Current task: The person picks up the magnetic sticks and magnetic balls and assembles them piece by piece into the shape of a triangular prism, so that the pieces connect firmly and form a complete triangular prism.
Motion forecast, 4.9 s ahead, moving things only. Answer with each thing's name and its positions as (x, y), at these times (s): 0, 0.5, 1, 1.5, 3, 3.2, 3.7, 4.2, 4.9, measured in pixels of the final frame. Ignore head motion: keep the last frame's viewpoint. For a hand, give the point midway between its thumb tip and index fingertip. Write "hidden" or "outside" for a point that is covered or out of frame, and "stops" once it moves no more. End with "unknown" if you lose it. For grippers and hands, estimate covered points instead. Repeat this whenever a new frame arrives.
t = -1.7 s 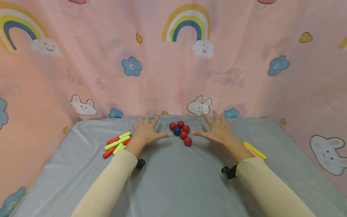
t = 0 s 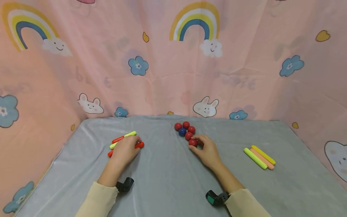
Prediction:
red magnetic ball: (193, 143) (191, 139) (184, 146) (183, 148) (187, 152) (187, 151) (188, 150) (192, 146) (197, 146)
short red magnetic stick: (139, 145) (163, 147) (172, 154) (174, 155) (175, 152) (175, 150) (176, 150) (181, 143) (191, 137)
left hand: (145, 145) (171, 148) (180, 154) (180, 154) (177, 148) (167, 141) (145, 138) (149, 142) (189, 130)
right hand: (195, 142) (193, 139) (188, 146) (187, 147) (183, 152) (184, 151) (185, 150) (190, 144) (198, 136)

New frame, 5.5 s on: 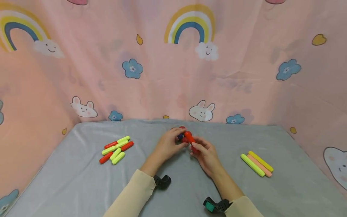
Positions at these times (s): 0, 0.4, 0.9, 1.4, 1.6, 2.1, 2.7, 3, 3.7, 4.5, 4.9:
red magnetic ball: (195, 149) (197, 149) (196, 149) (196, 150) (196, 149) (197, 154) (192, 161) stops
red magnetic ball: (185, 140) (185, 143) (180, 131) (181, 131) (181, 131) (184, 133) (190, 137) stops
short red magnetic stick: (190, 139) (192, 139) (191, 139) (190, 139) (189, 139) (191, 144) (191, 150) stops
short red magnetic stick: (127, 146) (127, 146) (127, 146) (127, 146) (127, 146) (127, 146) (127, 146) (127, 146) (130, 143) (134, 139) (137, 135)
left hand: (191, 136) (192, 142) (184, 131) (185, 130) (185, 130) (188, 132) (193, 134) (181, 134) (137, 141) (140, 140) (143, 136)

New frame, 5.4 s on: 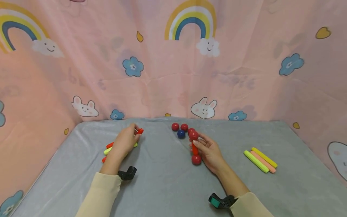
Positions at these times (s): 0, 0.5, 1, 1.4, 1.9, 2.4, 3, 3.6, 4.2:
red magnetic ball: (196, 160) (196, 160) (196, 160) (196, 160) (198, 162) (200, 163) (201, 165) (201, 164) (198, 159)
red magnetic ball: (194, 136) (193, 136) (192, 136) (190, 137) (190, 139) (192, 139) (196, 140) (199, 139) (210, 138)
short red magnetic stick: (195, 149) (195, 149) (195, 149) (193, 150) (194, 151) (197, 153) (199, 154) (200, 153) (203, 149)
short red magnetic stick: (139, 131) (166, 135) (178, 140) (181, 143) (183, 145) (186, 147) (187, 148) (188, 145) (197, 138)
left hand: (146, 132) (173, 137) (184, 142) (187, 144) (189, 146) (191, 148) (189, 147) (179, 136) (188, 134)
right hand: (199, 136) (199, 136) (197, 137) (196, 138) (196, 137) (195, 140) (197, 139) (198, 138) (209, 134)

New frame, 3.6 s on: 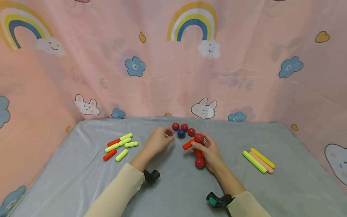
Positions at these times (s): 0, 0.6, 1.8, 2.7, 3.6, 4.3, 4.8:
red magnetic ball: (200, 163) (198, 158) (193, 159) (187, 159) (178, 156) stops
red magnetic ball: (199, 139) (209, 138) (208, 141) (207, 144) (201, 159) stops
blue magnetic ball: (181, 134) (182, 133) (184, 135) (186, 135) (191, 137) stops
short red magnetic stick: (200, 153) (203, 149) (200, 150) (197, 152) (190, 158) stops
short red magnetic stick: (188, 145) (197, 138) (195, 138) (195, 140) (195, 146) (197, 149) (197, 149)
left hand: (179, 136) (188, 133) (189, 134) (191, 133) (189, 132) (181, 123) (183, 125)
right hand: (198, 138) (209, 134) (205, 136) (203, 137) (197, 139) stops

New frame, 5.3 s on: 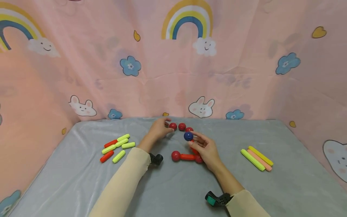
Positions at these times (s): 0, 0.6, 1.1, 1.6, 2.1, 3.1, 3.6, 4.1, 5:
short neon yellow magnetic stick: (128, 145) (128, 145) (130, 145) (145, 138) (167, 142) (180, 144) (182, 144) (182, 146) (178, 144)
left hand: (177, 125) (145, 135) (138, 143) (153, 138) (175, 140) (186, 142) (189, 144) (189, 145) (184, 144)

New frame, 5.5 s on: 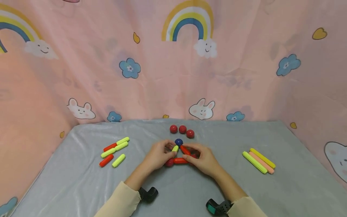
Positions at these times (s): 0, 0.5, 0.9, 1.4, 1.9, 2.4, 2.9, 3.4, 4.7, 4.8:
short neon yellow magnetic stick: (119, 160) (119, 160) (119, 160) (119, 160) (119, 161) (122, 158) (143, 151) (166, 150) (167, 155) (167, 155)
left hand: (181, 149) (180, 155) (179, 155) (166, 157) (126, 156) (130, 158) (151, 150) (173, 148) (174, 154) (174, 154)

